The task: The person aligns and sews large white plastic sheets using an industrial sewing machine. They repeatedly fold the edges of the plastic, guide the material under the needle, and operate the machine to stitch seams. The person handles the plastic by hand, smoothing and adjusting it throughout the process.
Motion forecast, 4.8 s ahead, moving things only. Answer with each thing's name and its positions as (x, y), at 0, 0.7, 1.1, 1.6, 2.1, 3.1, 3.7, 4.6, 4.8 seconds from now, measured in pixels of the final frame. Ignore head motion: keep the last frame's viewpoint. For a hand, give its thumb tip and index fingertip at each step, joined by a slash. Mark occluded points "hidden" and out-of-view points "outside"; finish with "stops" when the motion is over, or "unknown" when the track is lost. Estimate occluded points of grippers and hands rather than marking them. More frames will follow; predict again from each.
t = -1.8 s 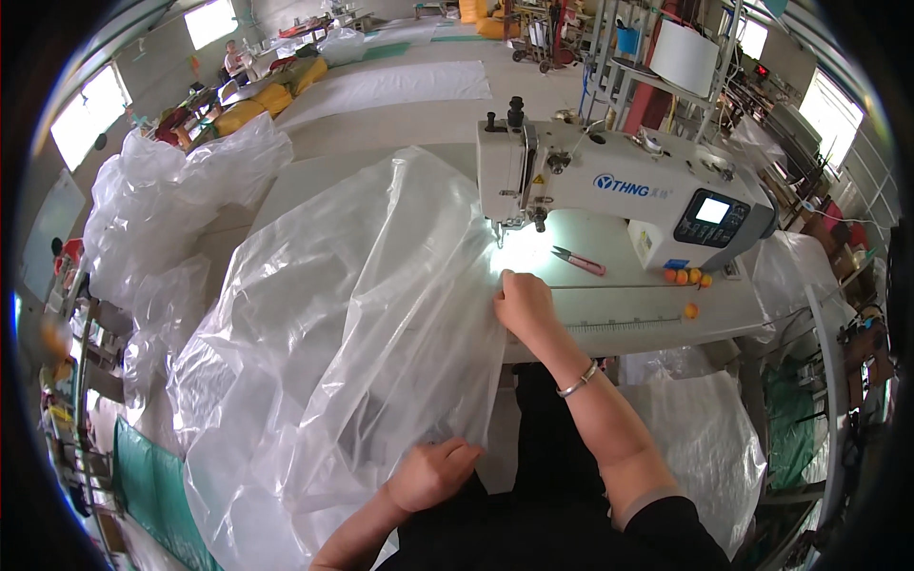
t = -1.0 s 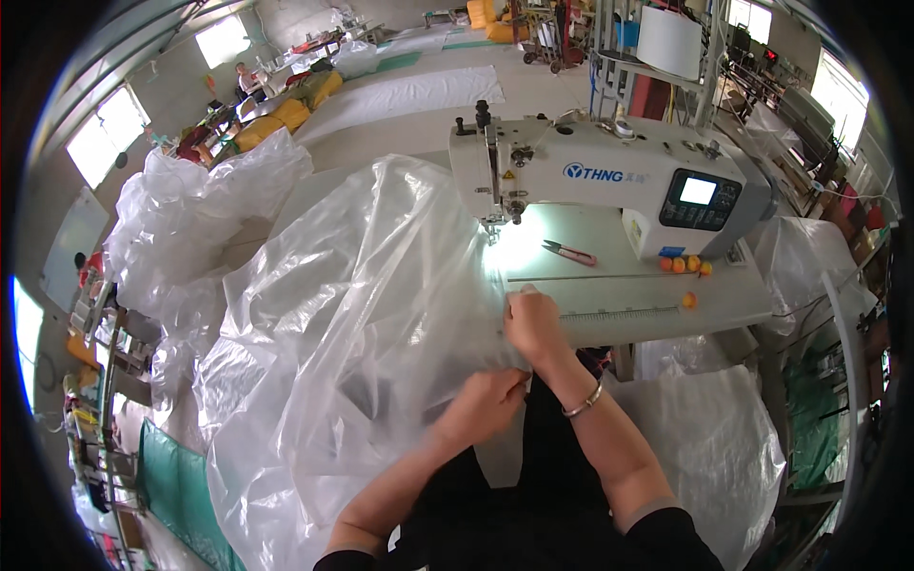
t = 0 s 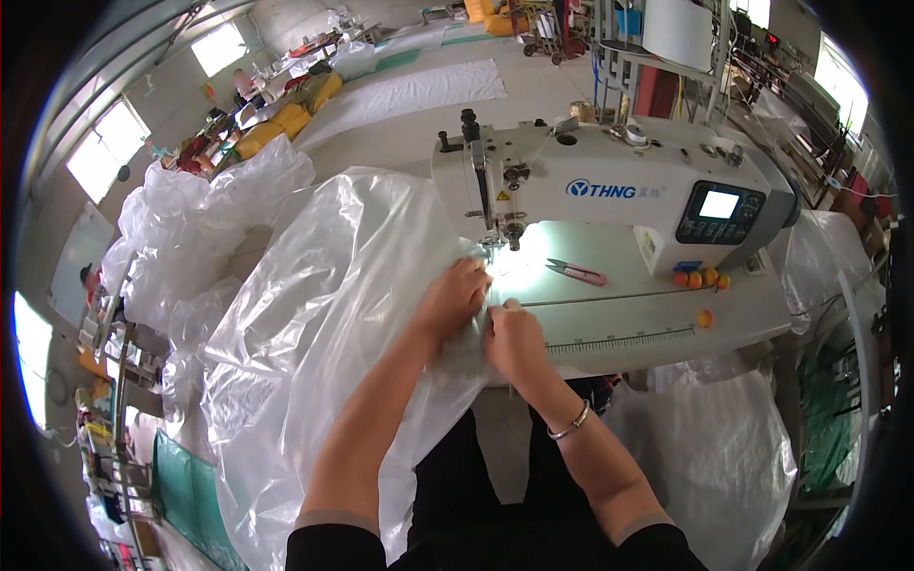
large translucent white plastic sheet: (340, 350) (310, 389) (311, 395) (359, 337) (373, 326) (349, 382) (341, 380) (347, 365) (345, 360)
left hand: (482, 285)/(486, 283) (495, 323)/(499, 298) (496, 311)/(500, 290) (448, 315)/(460, 291) (452, 323)/(466, 291) (480, 337)/(482, 316) (521, 393)/(511, 360) (493, 348)/(502, 329) (487, 337)/(497, 318)
right hand: (493, 325)/(494, 321) (507, 327)/(518, 332) (502, 324)/(505, 321) (443, 412)/(445, 414) (477, 378)/(476, 380) (499, 417)/(490, 404) (524, 346)/(537, 351) (509, 354)/(511, 346) (500, 346)/(503, 335)

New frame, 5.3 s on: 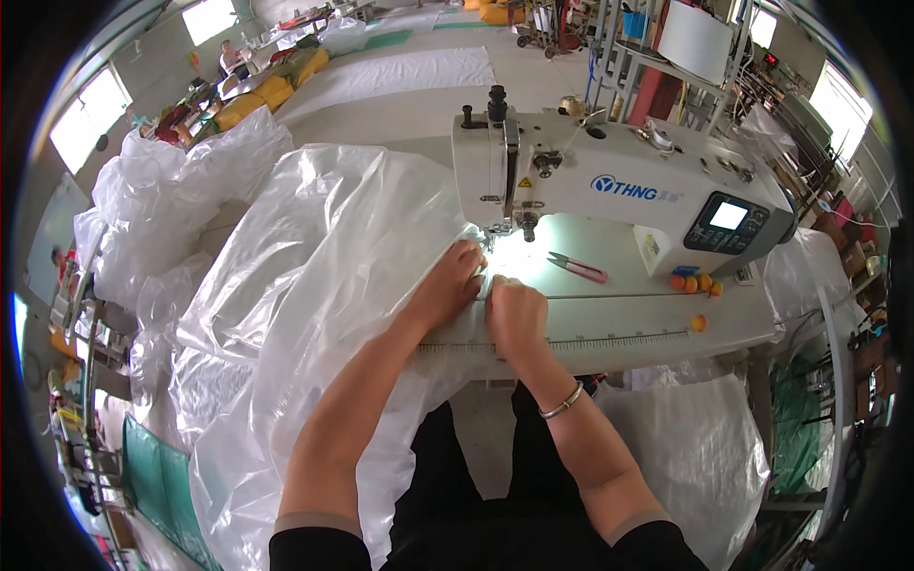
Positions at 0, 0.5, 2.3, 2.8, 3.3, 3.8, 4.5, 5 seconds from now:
large translucent white plastic sheet: (321, 328) (319, 325) (353, 294) (359, 265) (350, 401) (336, 446) (243, 445) (233, 417)
left hand: (479, 281)/(483, 265) (475, 268)/(476, 255) (428, 260)/(436, 261) (318, 256)/(326, 231) (316, 447)/(316, 424) outside/(482, 570) (373, 494)/(373, 482) (244, 468)/(234, 453)
right hand: (497, 294)/(499, 294) (494, 290)/(498, 288) (475, 270)/(483, 272) (490, 274)/(489, 267) (514, 244)/(518, 249) (481, 399)/(479, 393) (363, 459)/(351, 439) (441, 405)/(460, 377)

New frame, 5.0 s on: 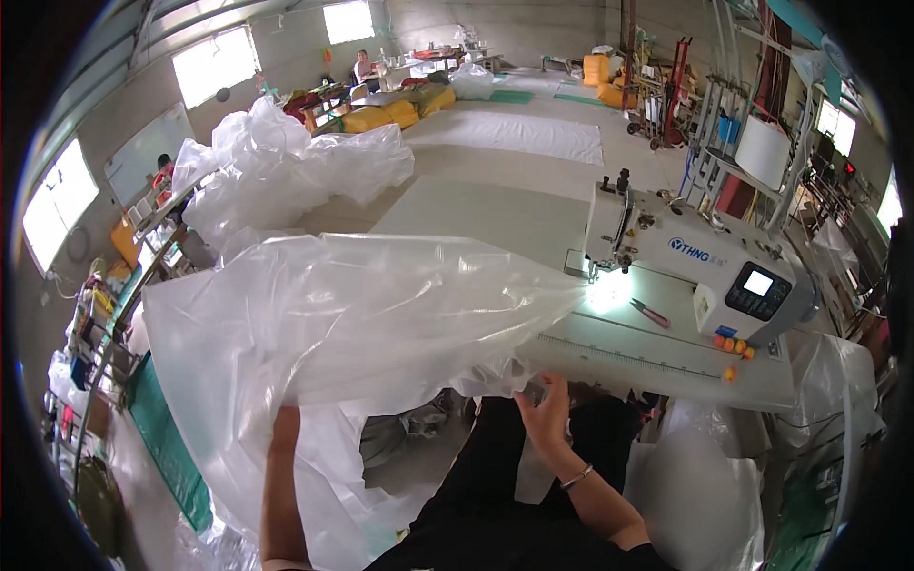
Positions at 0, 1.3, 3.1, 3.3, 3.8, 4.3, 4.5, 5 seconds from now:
large translucent white plastic sheet: (328, 350) (359, 331) (391, 395) (392, 396) (412, 394) (418, 389) (412, 389) (445, 386)
left hand: (302, 403)/(297, 388) (311, 356)/(309, 344) (404, 480)/(406, 482) (385, 449)/(389, 461) (351, 414)/(345, 431) (337, 406)/(332, 425) (352, 409)/(341, 411) (518, 418)/(531, 404)
right hand: (518, 394)/(542, 373) (413, 499)/(407, 502) (511, 417)/(496, 421) (506, 452)/(499, 461) (522, 437)/(505, 439) (539, 416)/(536, 425) (556, 448)/(554, 458) (571, 411)/(593, 395)

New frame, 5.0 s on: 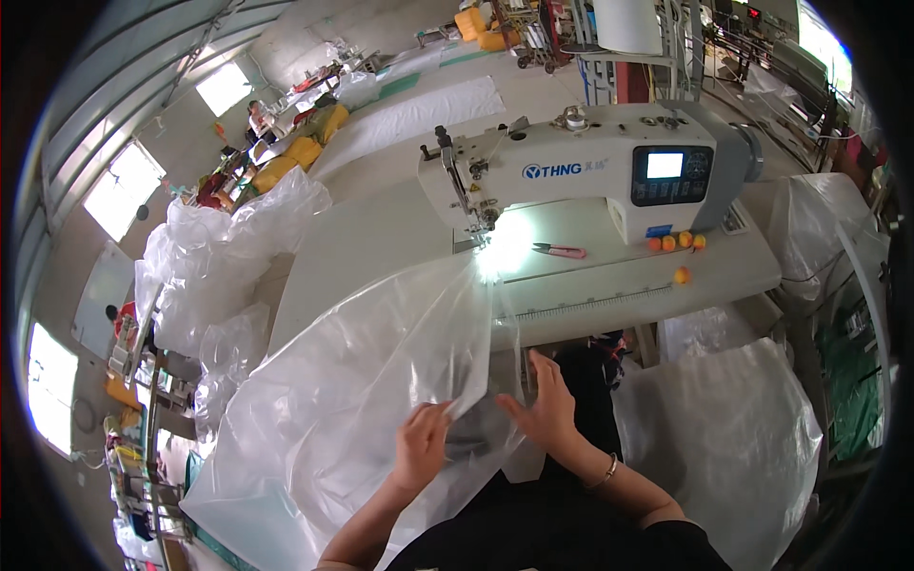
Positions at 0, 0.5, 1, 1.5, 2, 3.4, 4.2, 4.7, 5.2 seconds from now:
left hand: (445, 418)/(452, 400) (482, 446)/(493, 426) (499, 296)/(501, 278) (495, 298)/(497, 277) (525, 379)/(516, 339) (499, 296)/(495, 273) (495, 275)/(489, 257) stops
right hand: (506, 389)/(523, 364) (521, 379)/(507, 384) (520, 383)/(526, 393) (506, 250)/(510, 248) (533, 327)/(553, 334) (530, 376)/(526, 387) (500, 250)/(512, 255) (506, 256)/(504, 256) (507, 253)/(512, 254)

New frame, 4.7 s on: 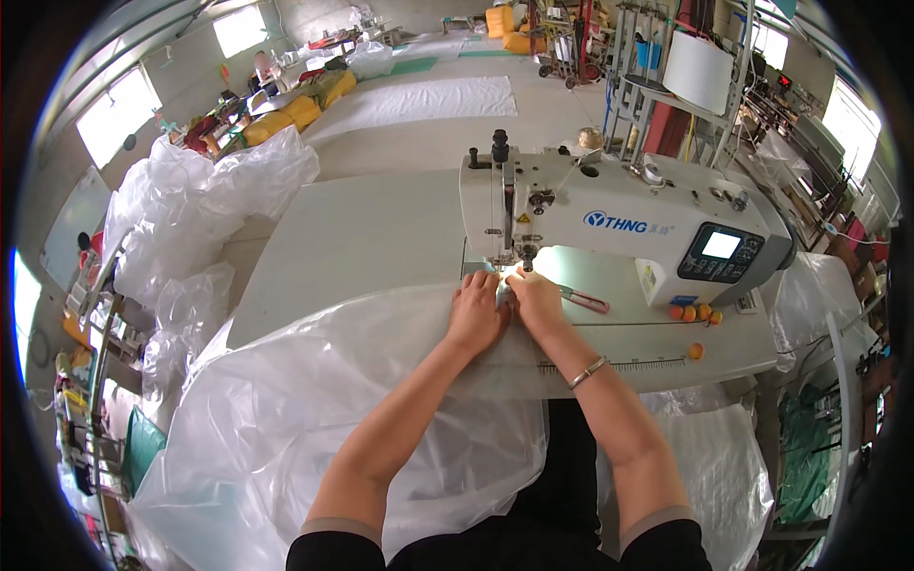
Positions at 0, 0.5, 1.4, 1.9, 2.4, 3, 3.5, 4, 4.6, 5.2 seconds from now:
right hand: (516, 287)/(514, 286) (517, 283)/(521, 284) (514, 292)/(523, 290) (517, 283)/(515, 280) (515, 276)/(520, 276) (519, 286)/(519, 287) (518, 280)/(520, 283) (511, 294)/(515, 296) (509, 293)/(513, 282) (510, 307)/(510, 294)

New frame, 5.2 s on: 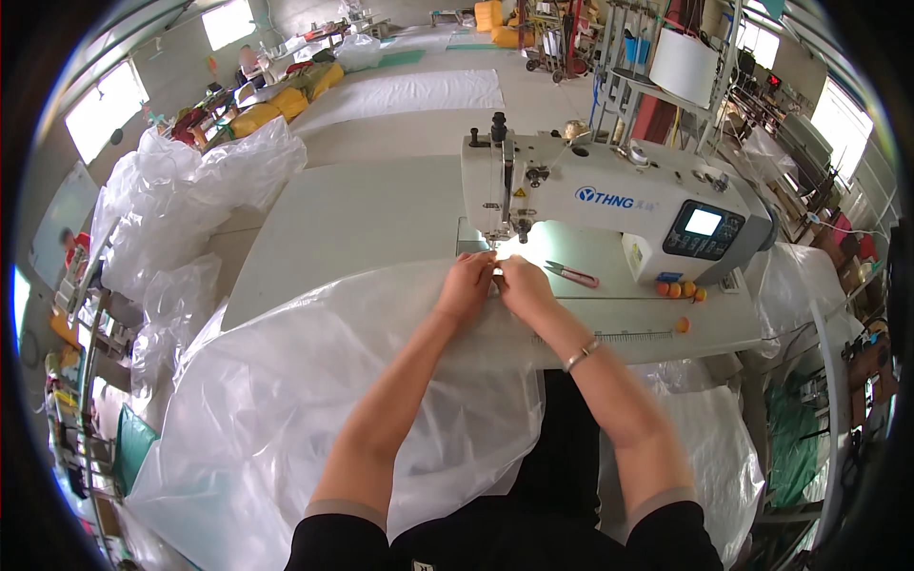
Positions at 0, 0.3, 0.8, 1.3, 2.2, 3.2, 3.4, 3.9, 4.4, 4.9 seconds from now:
large translucent white plastic sheet: (336, 407) (340, 404) (344, 399) (345, 398) (340, 396) (335, 426) (326, 426) (332, 447) (332, 447) (343, 442)
left hand: (488, 268)/(494, 256) (489, 273)/(492, 266) (487, 273)/(492, 268) (492, 277)/(490, 275) (472, 267)/(473, 249) (390, 482)/(377, 454) (366, 504)/(358, 488) (452, 494)/(448, 470) (434, 471)/(444, 468) (484, 481)/(483, 480)
right hand: (500, 285)/(500, 273) (518, 339)/(520, 322) (499, 297)/(512, 294) (500, 309)/(500, 304) (478, 292)/(480, 290) (458, 419)/(451, 416) (429, 471)/(426, 473) (421, 525)/(428, 516) (496, 411)/(492, 406) (503, 496)/(510, 495)

